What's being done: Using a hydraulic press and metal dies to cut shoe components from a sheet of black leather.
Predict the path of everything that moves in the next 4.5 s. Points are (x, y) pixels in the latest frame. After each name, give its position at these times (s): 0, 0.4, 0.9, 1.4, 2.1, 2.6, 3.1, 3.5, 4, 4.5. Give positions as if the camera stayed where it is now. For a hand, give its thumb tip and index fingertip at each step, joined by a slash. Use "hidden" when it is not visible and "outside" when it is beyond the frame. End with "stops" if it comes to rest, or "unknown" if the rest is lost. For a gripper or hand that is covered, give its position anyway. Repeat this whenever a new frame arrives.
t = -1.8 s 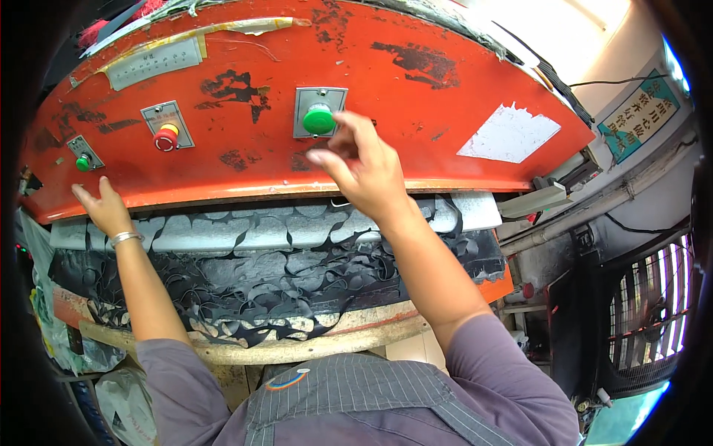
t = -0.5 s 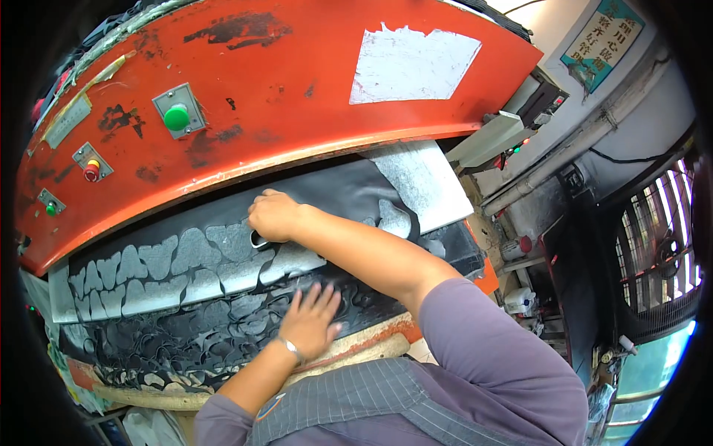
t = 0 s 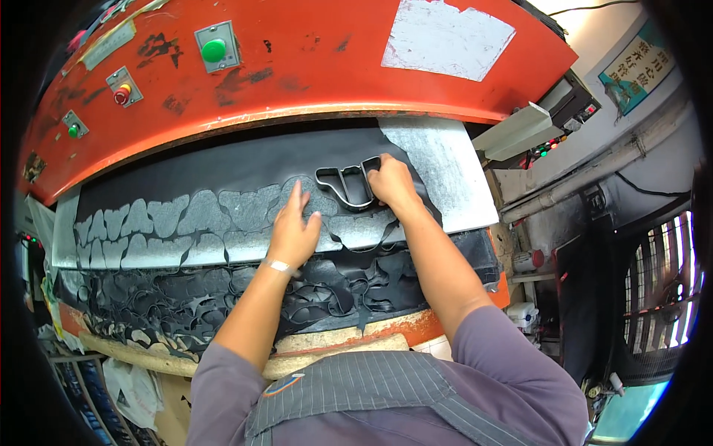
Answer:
large winged metal cutting die: (349, 185) (360, 188) (354, 187) (354, 187) (354, 187) (340, 175) (387, 172) (402, 177) (414, 182) (380, 181)
sliding press table with white cutting board and wooden handle: (262, 284) (262, 284) (262, 284) (262, 284) (268, 283) (282, 265) (302, 271) stops
left hand: (318, 216)/(300, 186) (329, 218)/(308, 179) (282, 200)/(260, 167) (64, 201)/(54, 196) (282, 343)/(278, 340) (284, 306)/(276, 312) (370, 224)/(363, 206) (393, 227)/(379, 195) (399, 230)/(387, 201) (362, 211)/(351, 193)
right hand: (375, 171)/(382, 163) (361, 222)/(383, 186) (353, 219)/(386, 169) (189, 152)/(207, 116) (301, 349)/(297, 335) (326, 205)/(336, 166) (408, 188)/(378, 177) (414, 203)/(417, 160) (423, 206)/(428, 187) (400, 208)/(405, 188)

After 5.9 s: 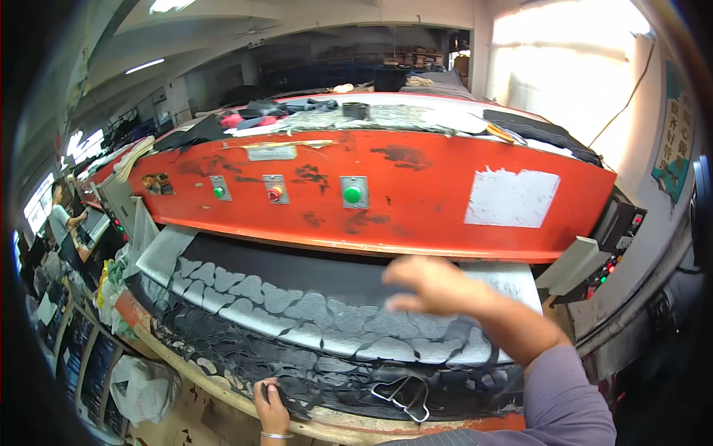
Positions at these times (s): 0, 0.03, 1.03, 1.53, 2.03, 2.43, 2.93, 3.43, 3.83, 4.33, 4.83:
small metal cutting die: (355, 110) (355, 110) (463, 307) (462, 311) (453, 306) (453, 306) (453, 306) (453, 306) (464, 290) (472, 292) (469, 294)
sliding press table with white cutting board and wooden handle: (301, 362) (301, 362) (301, 362) (301, 362) (301, 362) (301, 362) (323, 352) (330, 353) (323, 363) stops
cut black leather pieces: (267, 392) (267, 395) (299, 396) (295, 396) (252, 343) (198, 233) (287, 386) (300, 399) (296, 404) (298, 400) (218, 267)
left hand: (273, 385)/(277, 383) (272, 386)/(276, 384) (303, 396)/(304, 390) (298, 393)/(297, 389) (257, 333)/(266, 339) (187, 218)/(183, 210) (288, 383)/(291, 380) (304, 399)/(303, 397) (300, 407)/(301, 398) (298, 402)/(297, 398) (211, 249)/(216, 252)
right hand: (392, 324)/(391, 298) (385, 291)/(384, 262) (463, 302)/(475, 298) (450, 337)/(466, 315) (456, 332)/(484, 303) (331, 250)/(357, 239) (319, 417)/(334, 400) (390, 368)/(390, 361) (462, 310)/(469, 298) (470, 318)/(479, 296) (395, 297)/(411, 271)

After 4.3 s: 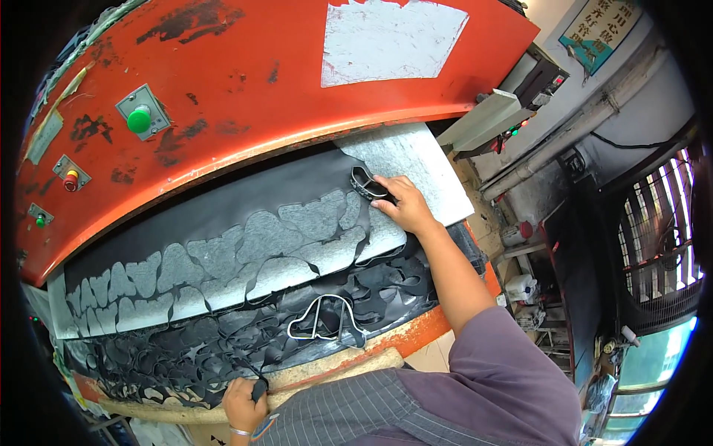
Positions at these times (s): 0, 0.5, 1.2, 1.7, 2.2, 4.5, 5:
large winged metal cutting die: (326, 320) (326, 320) (326, 320) (303, 337) (340, 344) hidden (322, 327)
small metal cutting die: (367, 184) (366, 206) (366, 206) (366, 206) (387, 191) hidden (115, 12)
black leather sheet: (217, 229) (217, 229) (217, 229) (217, 229) (217, 229) (201, 201) (204, 235)
sliding press table with white cutting board and wooden handle: (256, 318) (256, 318) (247, 293) (240, 297) (252, 299) stops
cut black leather pieces: (258, 389) (104, 306) (269, 388) (277, 388) (289, 337) hidden hidden
left hand: (260, 392)/(256, 388) (87, 297)/(93, 290) (274, 390)/(272, 379) (281, 385)/(278, 385) (306, 331)/(313, 322) unknown
right hand: (375, 208)/(376, 178) (267, 245)/(270, 199) (307, 395)/(304, 372) (302, 338)/(309, 320) (371, 186)/(373, 181) (392, 182)/(415, 163) (403, 206)/(417, 196)

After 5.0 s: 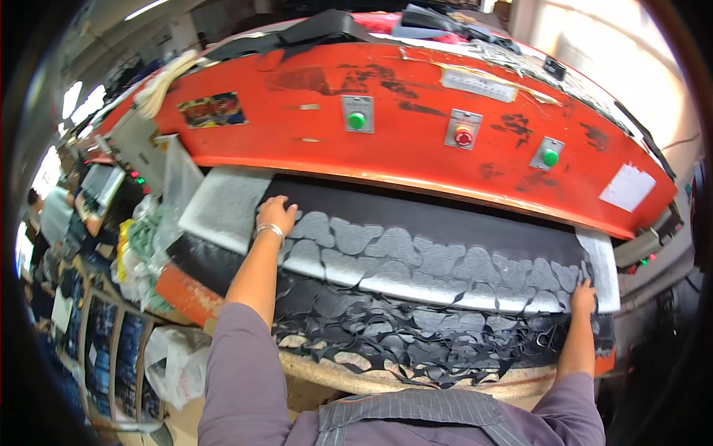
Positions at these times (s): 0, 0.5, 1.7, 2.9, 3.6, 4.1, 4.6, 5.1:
large winged metal cutting die: (551, 337) (551, 337) (542, 319) (353, 336) (304, 265) (304, 230) (294, 229) (288, 232)
left hand: (292, 204)/(284, 199) (293, 192)/(280, 199) (279, 273)/(264, 244) (305, 201)/(301, 184) (278, 233)/(281, 215) (278, 232)/(271, 206) (273, 232)/(270, 207) (262, 229)/(254, 206)
right hand: (578, 283)/(586, 280) (573, 286)/(571, 294) (554, 321)/(566, 314) (382, 348)/(371, 335) (347, 248)/(349, 243) (330, 224)/(336, 228) (302, 256)/(316, 227) (304, 268)/(323, 227)

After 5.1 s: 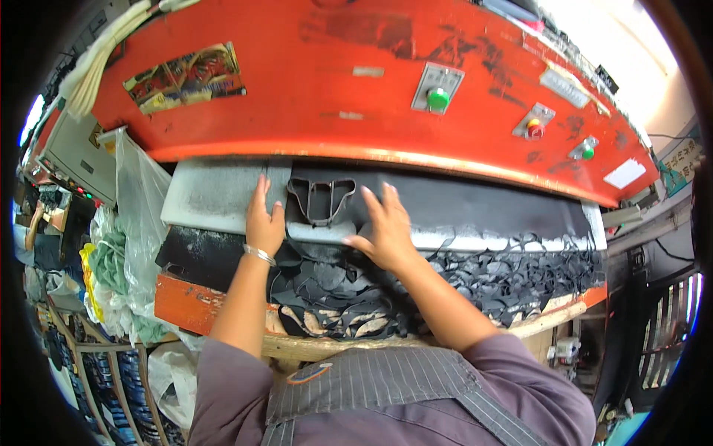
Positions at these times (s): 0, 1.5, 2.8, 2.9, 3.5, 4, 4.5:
large winged metal cutting die: (321, 201) (321, 208) (375, 196) (371, 196) (371, 196) (371, 196) (379, 187)
sliding press table with white cutting board and wooden handle: (390, 265) (371, 277) (392, 266) (392, 266) (392, 266) (376, 258) (392, 268)
left hand: (278, 204)/(263, 175) (338, 327)/(334, 325) (340, 220)/(325, 185) (337, 218)/(319, 181) (402, 256)/(386, 257) (358, 339)/(351, 334) (346, 268)/(345, 252)
right hand: (348, 241)/(367, 189) (316, 209)/(314, 204) (398, 227)/(400, 189) (402, 224)/(412, 177) (606, 197)/(618, 193) (348, 216)/(338, 206) (380, 171)/(378, 164)

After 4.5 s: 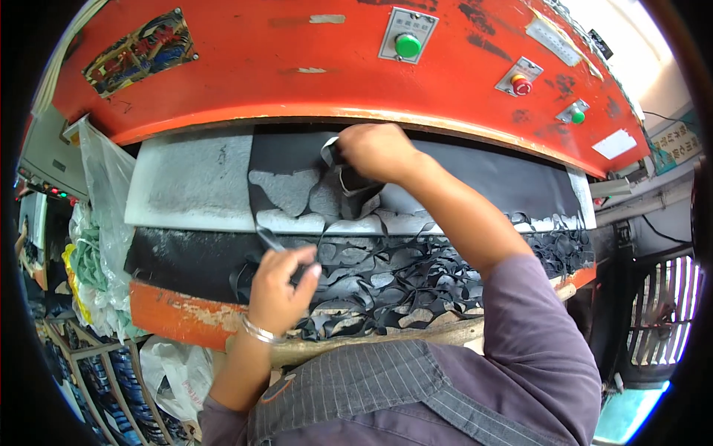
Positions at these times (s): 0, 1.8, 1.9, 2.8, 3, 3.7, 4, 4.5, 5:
large winged metal cutting die: (351, 173) hidden hidden (406, 183) (434, 165) (442, 185) stops
sliding press table with white cutting board and wooden handle: (362, 254) (362, 254) (379, 247) (394, 253) (394, 253) (394, 253) (394, 253) (394, 253) (410, 262)
left hand: (316, 270)/(313, 252) (395, 306)/(379, 312) (396, 320)/(381, 325) (394, 258)/(391, 244) (407, 215)/(401, 175) (405, 212)/(397, 174) (403, 211)/(398, 173) (444, 96)/(424, 108) (417, 338)/(408, 337)
right hand: (351, 154)/(349, 146) (476, 297)/(479, 259) (454, 333)/(452, 295) (397, 172)/(382, 165) (444, 159)/(447, 146) (453, 211)/(463, 181) (452, 208)/(463, 180) (609, 138)/(625, 140) (429, 349)/(431, 329)

